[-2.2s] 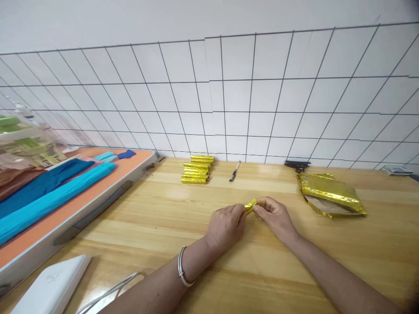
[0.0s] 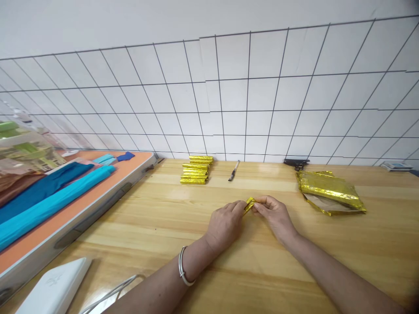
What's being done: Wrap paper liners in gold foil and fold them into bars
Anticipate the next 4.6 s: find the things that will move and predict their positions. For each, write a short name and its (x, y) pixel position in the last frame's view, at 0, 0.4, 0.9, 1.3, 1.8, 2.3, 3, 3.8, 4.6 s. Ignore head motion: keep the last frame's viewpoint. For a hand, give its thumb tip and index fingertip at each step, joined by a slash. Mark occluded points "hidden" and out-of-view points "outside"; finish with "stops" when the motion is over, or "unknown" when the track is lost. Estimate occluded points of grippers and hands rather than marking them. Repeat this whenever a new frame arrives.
folded gold foil bar: (249, 206) (249, 206) (251, 206) (243, 220) (242, 223) (240, 219) (240, 221) stops
right hand: (256, 204)/(255, 202) (255, 205)/(254, 204) (255, 205)/(255, 206) (256, 205)/(255, 204) (254, 207)/(256, 207) (257, 205)/(255, 203) (255, 208)/(254, 208) (258, 209)/(257, 211) (257, 209)/(256, 211)

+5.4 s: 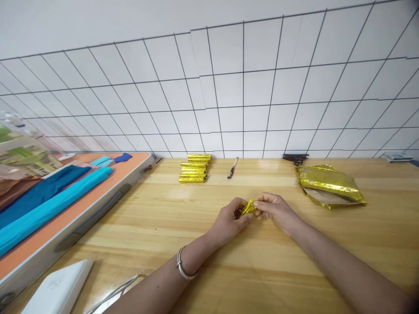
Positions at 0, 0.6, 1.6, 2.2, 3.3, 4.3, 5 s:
folded gold foil bar: (247, 209) (247, 206) (247, 207) (245, 205) (248, 207) (246, 197) (246, 196)
left hand: (253, 215)/(250, 210) (247, 211)/(250, 204) (245, 215)/(251, 199) (244, 212)/(247, 202) (245, 209)/(248, 206) (237, 201)/(235, 193) (235, 201)/(234, 196)
right hand: (256, 203)/(256, 205) (256, 204)/(256, 204) (255, 207)/(252, 199) (258, 203)/(256, 196) (257, 205)/(255, 202) (264, 193)/(262, 194) (262, 197)/(261, 195)

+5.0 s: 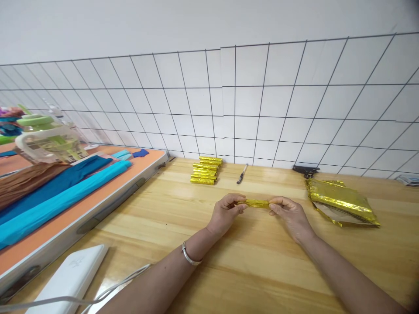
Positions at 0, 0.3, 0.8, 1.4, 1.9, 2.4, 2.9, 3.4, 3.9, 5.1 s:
folded gold foil bar: (257, 203) (257, 204) (255, 211) (255, 212) (254, 212) (253, 211) (253, 210) (247, 205) (252, 210) (257, 197)
left hand: (247, 207)/(245, 202) (247, 206)/(245, 203) (242, 210)/(241, 197) (242, 212)/(242, 209) (241, 211)/(241, 211) (241, 211)/(240, 210) (242, 210)/(241, 199) (253, 213)/(252, 199) (253, 217)/(257, 209) (243, 202)/(241, 193)
right hand: (272, 206)/(272, 204) (272, 205)/(272, 206) (265, 215)/(262, 199) (265, 216)/(263, 210) (264, 216)/(263, 212) (266, 215)/(262, 213) (267, 214)/(264, 205) (262, 217)/(259, 208) (261, 218)/(257, 212) (277, 201)/(274, 202)

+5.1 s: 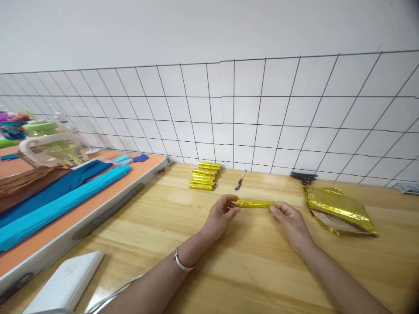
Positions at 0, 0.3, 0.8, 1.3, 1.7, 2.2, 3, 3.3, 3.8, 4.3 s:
folded gold foil bar: (254, 204) (253, 206) (249, 214) (244, 217) (244, 219) (246, 216) (244, 206) (244, 206) (242, 206) (202, 184)
left hand: (240, 209)/(238, 199) (243, 211)/(239, 199) (253, 223)/(251, 211) (249, 223)/(251, 220) (249, 227)/(249, 225) (241, 224)/(248, 213) (228, 207)/(230, 194) (232, 214)/(237, 199) (230, 209)/(233, 201) (191, 182)/(187, 173)
right hand: (274, 208)/(271, 209) (269, 212)/(264, 212) (263, 218)/(259, 214) (266, 216)/(263, 212) (259, 233)/(249, 225) (265, 221)/(261, 218) (268, 216)/(264, 205) (260, 224)/(255, 206) (265, 218)/(262, 204) (265, 219)/(262, 206)

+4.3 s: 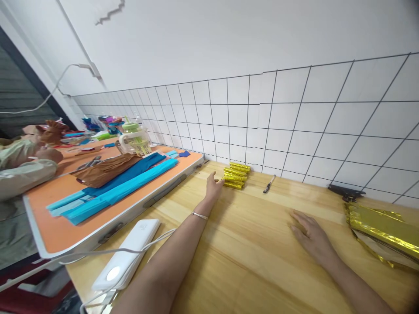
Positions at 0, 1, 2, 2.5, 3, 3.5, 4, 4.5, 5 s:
gold foil sheet with paper liner: (386, 229) (386, 229) (386, 229) (386, 229) (386, 229) (386, 229) (384, 226) (383, 227) (403, 203)
left hand: (224, 180)/(221, 172) (245, 189)/(245, 179) (224, 187)/(227, 188) unknown
right hand: (294, 228)/(291, 214) (292, 229)/(288, 221) (291, 230)/(287, 221) (291, 230)/(286, 221) (292, 230)/(286, 221) (312, 221)/(306, 216) (377, 234)/(376, 235) (379, 235)/(385, 232) (409, 217)/(402, 216)

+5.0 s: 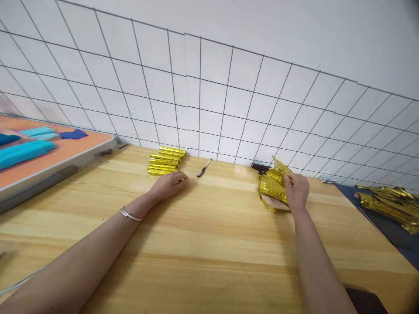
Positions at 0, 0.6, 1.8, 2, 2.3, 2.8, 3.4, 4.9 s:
gold foil sheet with paper liner: (283, 169) (200, 276) (197, 193) (198, 197) (198, 196) (200, 202) (202, 203) (198, 200)
left hand: (189, 180)/(189, 179) (205, 194)/(207, 189) (181, 193)/(178, 189) (181, 195)/(179, 189) (167, 208)/(180, 193) (180, 199)/(174, 206) (182, 201)/(177, 203) (175, 191)/(179, 199)
right hand: (284, 178)/(283, 177) (233, 186)/(226, 192) (214, 210)/(219, 185) (213, 215)/(207, 201) (219, 209)/(210, 204) (213, 202)/(212, 203) (216, 204)/(219, 204) (218, 194)/(216, 196)

